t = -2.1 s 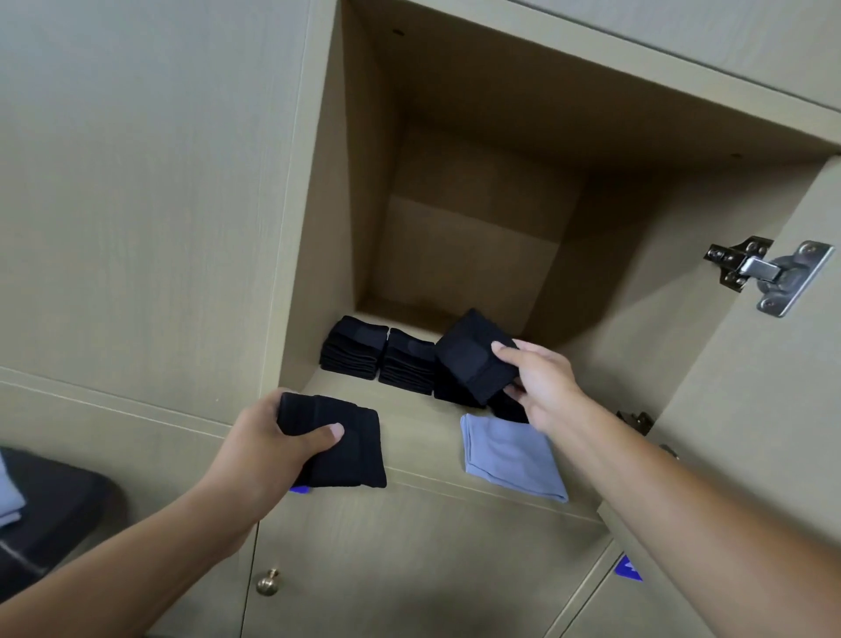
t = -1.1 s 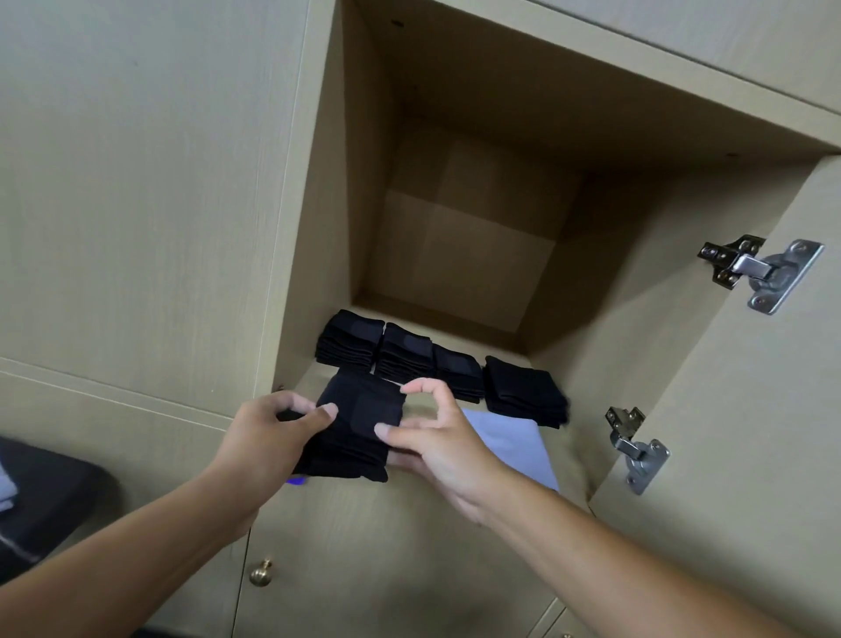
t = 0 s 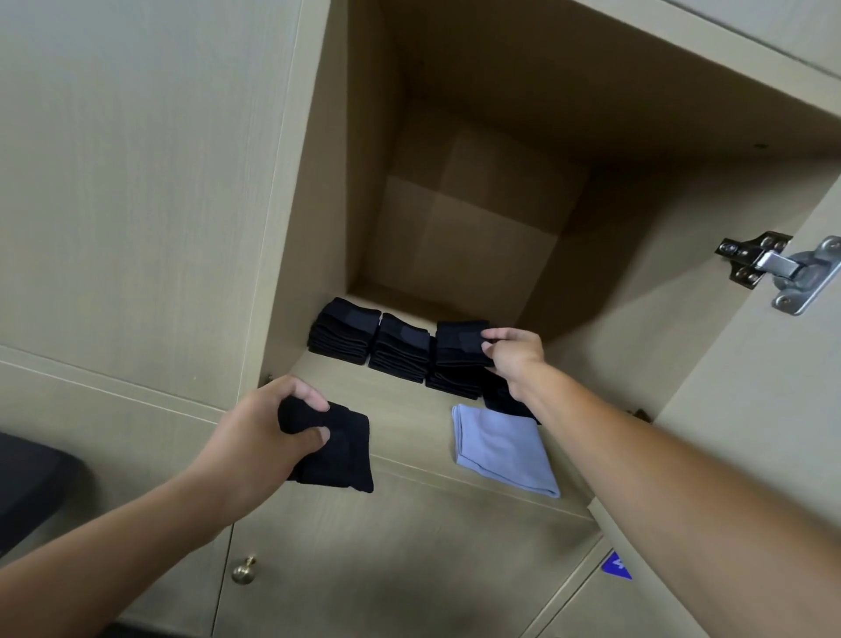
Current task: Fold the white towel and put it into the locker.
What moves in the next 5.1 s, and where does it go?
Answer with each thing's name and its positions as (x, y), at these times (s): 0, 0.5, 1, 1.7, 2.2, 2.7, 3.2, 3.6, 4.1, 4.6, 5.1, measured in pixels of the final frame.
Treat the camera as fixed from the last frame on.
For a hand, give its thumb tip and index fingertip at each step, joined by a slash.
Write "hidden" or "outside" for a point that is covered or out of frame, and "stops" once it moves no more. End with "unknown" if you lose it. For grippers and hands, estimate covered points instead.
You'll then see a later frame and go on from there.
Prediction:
folded black wrist wrap: (327, 445) (324, 445) (315, 433) (287, 430) (360, 368) (360, 312) (352, 308) (350, 305) (348, 313) (345, 319) (345, 319)
left hand: (324, 429)/(327, 410) (320, 430)/(323, 412) (308, 416)/(309, 397) (288, 410)/(284, 399) (265, 405)/(254, 417) (215, 454)/(209, 462) (198, 463)/(185, 467) (191, 473)/(176, 475) (168, 479)/(155, 478) (85, 478)/(73, 480) outside
right hand: (486, 351)/(478, 336) (494, 357)/(479, 351) (471, 342)/(464, 341) (310, 419)/(316, 389) (389, 379)/(367, 362) (383, 321)/(378, 299) (368, 313)/(372, 297) (366, 309)/(374, 297) (355, 324)/(359, 319) (239, 442)/(239, 432) outside

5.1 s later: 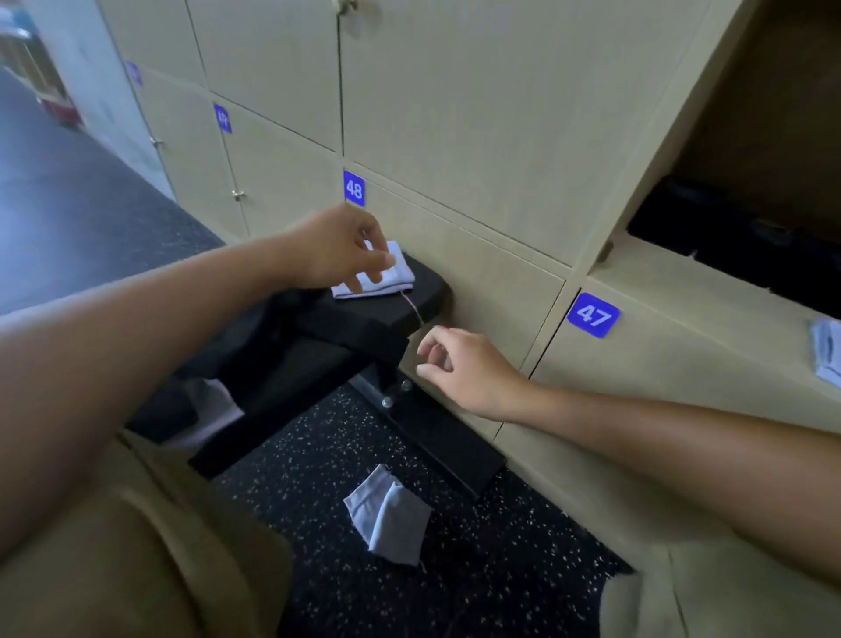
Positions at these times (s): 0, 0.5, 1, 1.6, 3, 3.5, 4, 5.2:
small white towel: (389, 516) (389, 516) (384, 507) (407, 462) (536, 326) (550, 281) (511, 290) (538, 312)
left hand: (390, 256)/(378, 260) (412, 298)/(402, 304) (415, 320)/(404, 325) (451, 319)/(434, 321) (515, 280)/(504, 258) (550, 280)/(521, 264) (459, 211)/(456, 232) (553, 262)/(533, 275)
right hand: (419, 366)/(425, 357) (379, 488)/(381, 466) (403, 497)/(400, 494) (424, 444)/(418, 433) (537, 297)/(531, 304) (548, 265)/(528, 260) (555, 296)/(548, 290) (554, 268)/(549, 304)

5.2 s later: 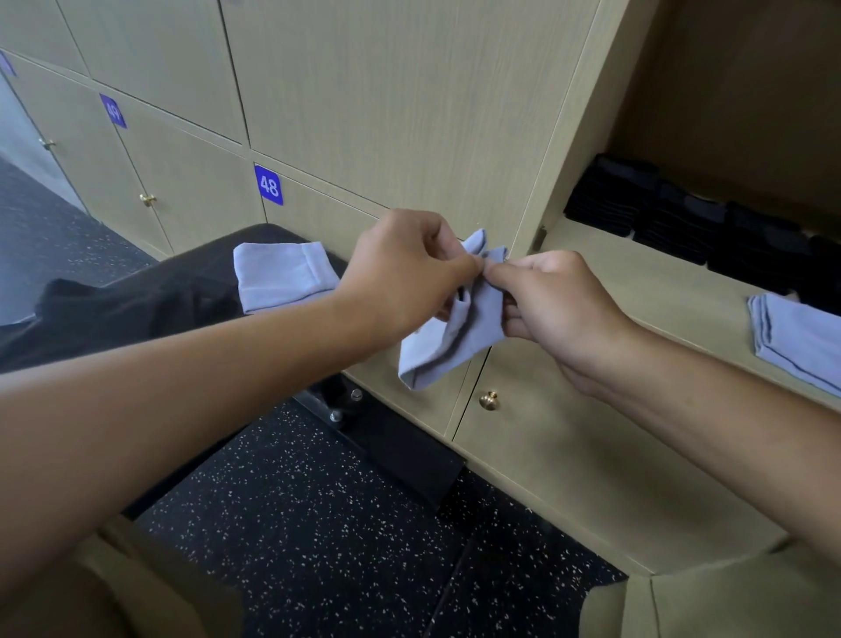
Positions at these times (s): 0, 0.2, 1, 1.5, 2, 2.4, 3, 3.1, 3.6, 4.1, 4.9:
small white towel: (456, 322) (457, 316) (550, 280) (607, 278) (707, 228) (739, 224) outside outside outside outside outside
left hand: (476, 258)/(454, 276) (483, 244)/(467, 275) (529, 254)/(504, 279) (562, 305)/(548, 307) (622, 258)/(594, 224) (621, 237)/(602, 195) (820, 298)/(797, 224) outside/(829, 233) outside/(827, 283) (830, 337)/(800, 299) (595, 289)/(586, 281)
right hand: (478, 265)/(480, 305) (495, 234)/(463, 276) (584, 251)/(556, 242) (640, 242)/(604, 238) (737, 221)/(694, 208) (766, 231)/(735, 221) outside outside outside outside (622, 282)/(626, 278)

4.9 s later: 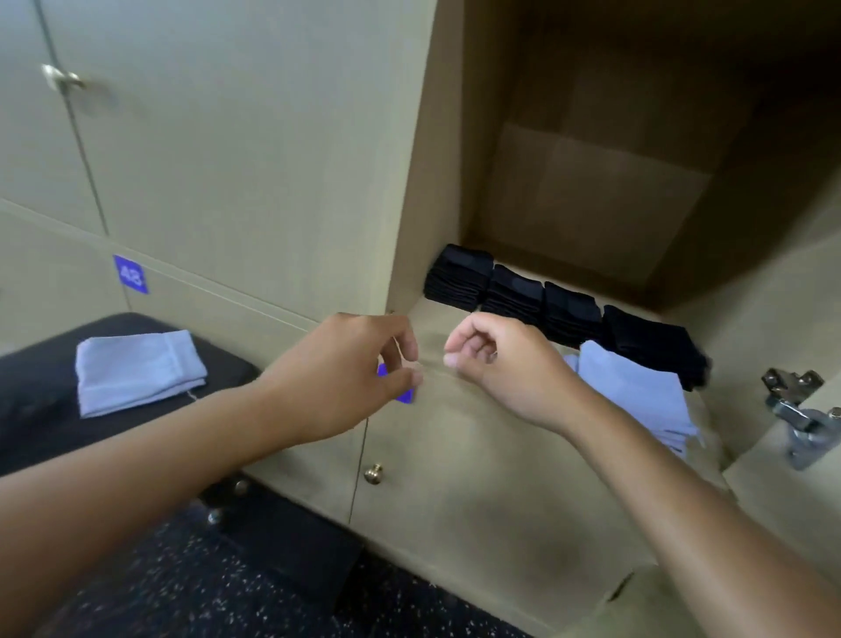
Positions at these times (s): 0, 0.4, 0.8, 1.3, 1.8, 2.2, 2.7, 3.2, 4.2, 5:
small white towel: (138, 370) (138, 370) (138, 370) (138, 370) (191, 358) (249, 349) (335, 350) (389, 385) (476, 392) (597, 341)
left hand: (418, 369)/(410, 363) (185, 383)/(168, 381) (110, 434)/(126, 406) (134, 453)/(130, 407) (136, 325)/(156, 322) (216, 328)/(202, 317) (305, 326)/(292, 306) (415, 344)/(405, 337) (464, 346)/(453, 333) (541, 335)/(540, 314)
right hand: (447, 358)/(449, 355) (283, 389)/(283, 374) (235, 406)/(240, 387) (261, 415)/(264, 398) (266, 368)/(272, 337) (285, 339)/(313, 323) (369, 327)/(373, 322) (425, 329)/(419, 329) (478, 341)/(492, 297) (653, 330)/(658, 323)

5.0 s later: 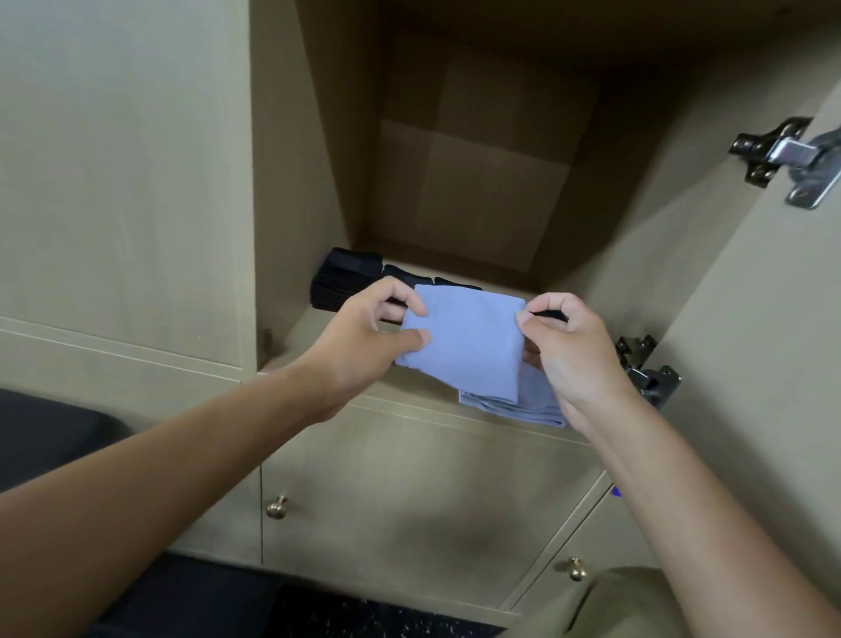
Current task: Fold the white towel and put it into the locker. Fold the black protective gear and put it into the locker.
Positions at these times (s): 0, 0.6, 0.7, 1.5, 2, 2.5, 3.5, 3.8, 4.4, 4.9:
small white towel: (465, 339) (515, 347) (516, 353) (512, 365) (485, 373) stops
left hand: (422, 336)/(418, 315) (497, 355)/(488, 332) (500, 359)/(490, 337) (490, 370)/(481, 342) (384, 360)/(374, 357) (248, 368)/(228, 373) outside outside outside outside
right hand: (523, 317)/(526, 311) (540, 357)/(540, 322) (542, 362)/(543, 328) (541, 370)/(546, 353) (467, 353)/(468, 349) (321, 375)/(324, 349) outside outside outside outside

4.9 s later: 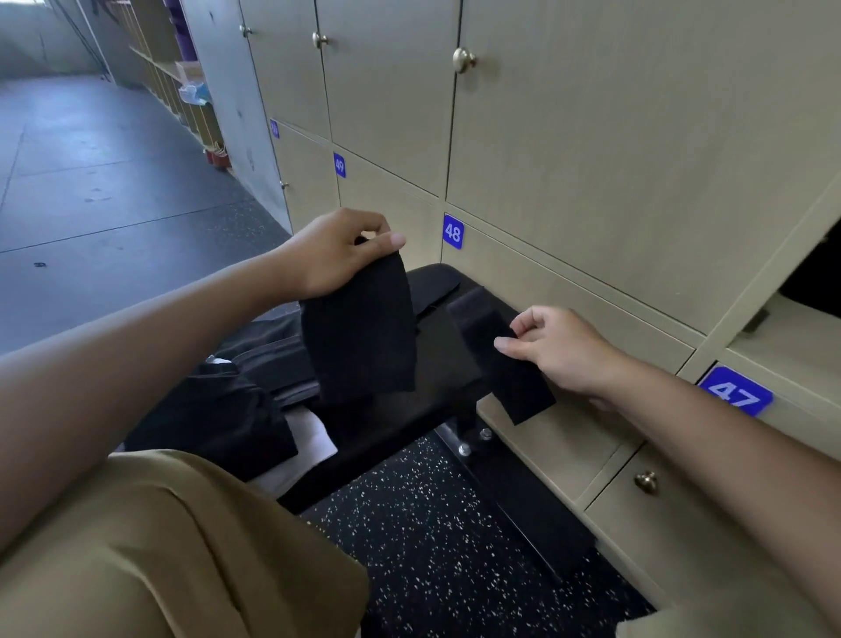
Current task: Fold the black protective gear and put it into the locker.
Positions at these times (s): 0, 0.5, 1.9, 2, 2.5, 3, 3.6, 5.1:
narrow black strap: (501, 355) (594, 327) (825, 353) (829, 350) outside stops
wide black protective sleeve: (360, 322) (456, 376) (621, 409) (621, 411) (628, 412) (636, 391) (759, 371) (698, 363)
left hand: (404, 233)/(385, 260) (526, 281)/(514, 304) (686, 312)/(667, 334) (690, 312)/(670, 336) (697, 320)/(677, 343) (687, 293)/(673, 322) (763, 237)/(769, 269) (702, 286)/(701, 293)
right hand: (490, 343)/(505, 338) (610, 302)/(611, 311) outside (805, 377)/(825, 343) (740, 362)/(779, 324) (751, 327)/(802, 295) (764, 399)/(751, 371) (742, 357)/(725, 351)

